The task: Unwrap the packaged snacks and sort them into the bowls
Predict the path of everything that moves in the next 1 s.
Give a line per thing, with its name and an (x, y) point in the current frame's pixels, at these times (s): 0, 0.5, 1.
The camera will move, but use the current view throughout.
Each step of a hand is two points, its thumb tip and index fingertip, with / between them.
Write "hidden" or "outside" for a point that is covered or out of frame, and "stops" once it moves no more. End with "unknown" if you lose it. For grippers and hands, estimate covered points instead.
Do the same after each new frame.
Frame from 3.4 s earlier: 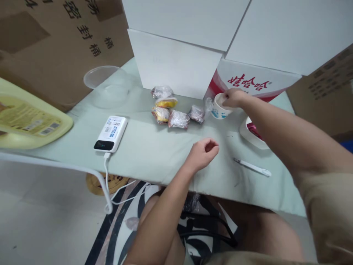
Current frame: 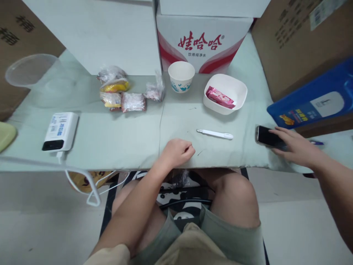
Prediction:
right hand: (272, 147)/(268, 132) (280, 144)/(268, 131) (275, 141)/(269, 130)

